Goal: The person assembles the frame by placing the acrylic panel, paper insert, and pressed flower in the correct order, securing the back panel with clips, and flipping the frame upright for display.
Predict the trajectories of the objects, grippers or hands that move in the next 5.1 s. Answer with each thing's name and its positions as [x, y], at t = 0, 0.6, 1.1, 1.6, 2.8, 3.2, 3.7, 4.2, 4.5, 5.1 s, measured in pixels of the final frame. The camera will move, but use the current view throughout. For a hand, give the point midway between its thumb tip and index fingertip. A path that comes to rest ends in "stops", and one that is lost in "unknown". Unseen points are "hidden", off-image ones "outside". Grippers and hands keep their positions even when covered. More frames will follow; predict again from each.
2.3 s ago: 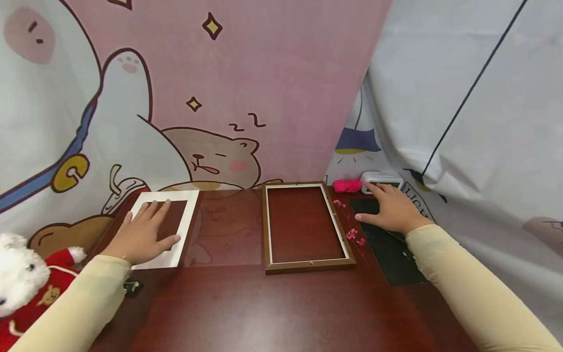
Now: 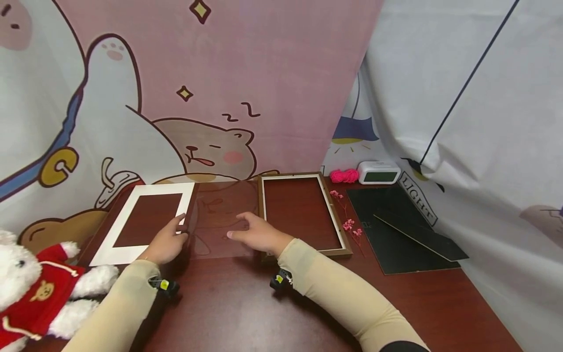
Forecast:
clear acrylic panel: [224, 217] [224, 217] [223, 217] [221, 216] [224, 214] [226, 217] [251, 216] [278, 213] [292, 211] [298, 210]
left hand: [190, 223] [186, 222] [184, 223] [187, 222] [185, 222] [188, 224] [219, 220] [247, 219] [260, 217] [272, 215]
right hand: [237, 225] [236, 227] [236, 228] [237, 228] [263, 215] [268, 217] [294, 214] [320, 212] [330, 212] [340, 212]

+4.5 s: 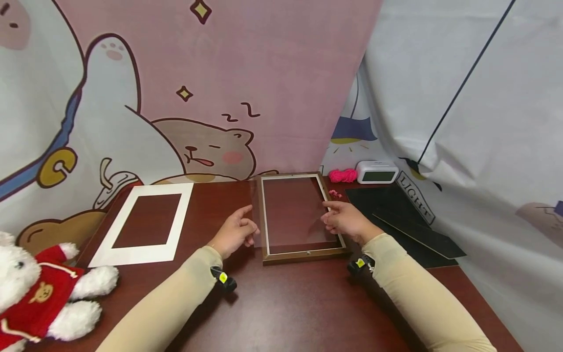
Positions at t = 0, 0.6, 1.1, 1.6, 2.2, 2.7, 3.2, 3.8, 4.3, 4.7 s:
clear acrylic panel: [292, 210] [298, 209] [299, 212] [298, 213] [294, 215] [280, 218] [269, 221] stops
wooden picture frame: [299, 214] [299, 214] [299, 214] [299, 214] [294, 216] [281, 219] [270, 222] stops
left hand: [260, 217] [272, 215] [270, 216] [261, 217] [260, 222] [246, 225] [235, 227] [222, 223] [183, 221] [180, 230]
right hand: [329, 211] [339, 211] [340, 212] [339, 207] [332, 210] [322, 214] [312, 218] [311, 225] stops

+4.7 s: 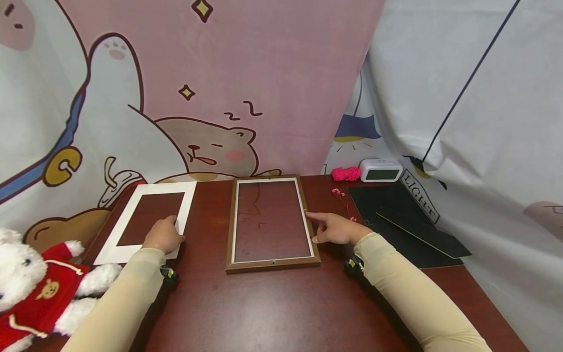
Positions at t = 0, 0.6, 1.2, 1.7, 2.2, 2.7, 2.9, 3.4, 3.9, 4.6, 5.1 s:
white paper mat insert: [150, 219] [150, 220] [158, 214] [191, 208] [230, 208] [242, 211] [246, 208] [265, 205] [268, 210] [270, 214] [270, 218]
left hand: [183, 229] [182, 231] [187, 226] [216, 225] [253, 227] [274, 230] [267, 220] [229, 211] [239, 220] [242, 225] [239, 227]
right hand: [315, 228] [315, 228] [314, 223] [301, 212] [281, 209] [282, 208] [288, 206] [308, 202] [310, 206] [308, 211] [314, 207]

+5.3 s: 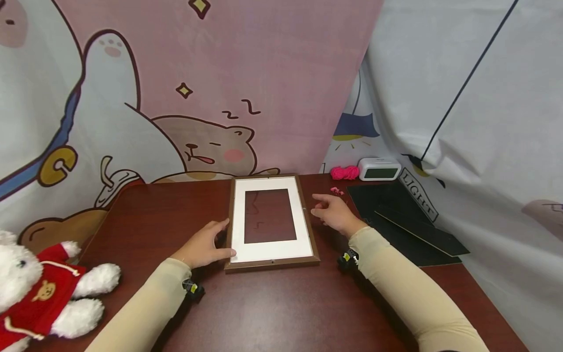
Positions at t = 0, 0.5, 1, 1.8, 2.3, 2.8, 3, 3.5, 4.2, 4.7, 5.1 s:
pink pressed flower sprig: [354, 225] [354, 225] [354, 225] [354, 225] [351, 224] [344, 229] [343, 229] [341, 228] [297, 210] [268, 210] [263, 211]
left hand: [238, 235] [240, 245] stops
right hand: [318, 203] [338, 201] [364, 213] [368, 242] [366, 242] [368, 240] [368, 241] [364, 237] [319, 220] [289, 218] [280, 219]

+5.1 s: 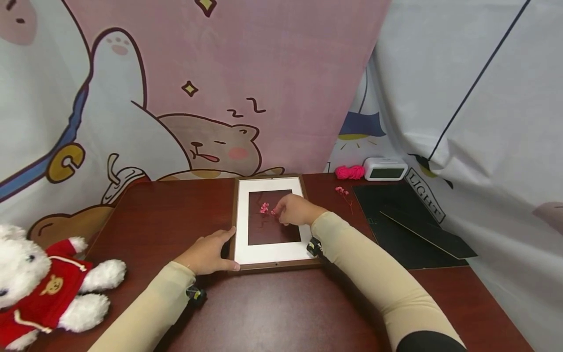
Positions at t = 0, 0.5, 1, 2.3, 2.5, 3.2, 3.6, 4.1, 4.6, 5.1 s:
right hand: [284, 218] [274, 216] [270, 216] [359, 205] [359, 206] [359, 208] stops

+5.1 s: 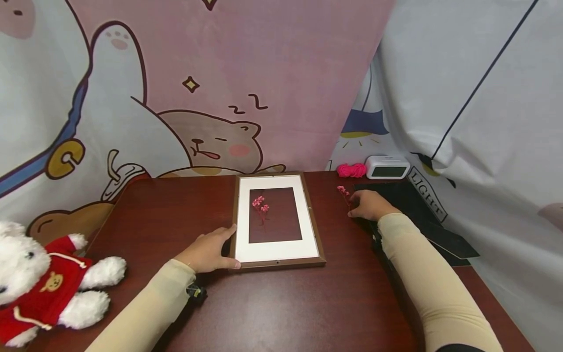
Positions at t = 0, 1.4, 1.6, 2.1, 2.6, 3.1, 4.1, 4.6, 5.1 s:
pink pressed flower sprig: [344, 191] [310, 186] [298, 189] [277, 200] stops
right hand: [357, 208] [323, 203] [312, 207] [292, 216] [289, 217] [303, 210] [295, 220] [290, 220] [306, 201]

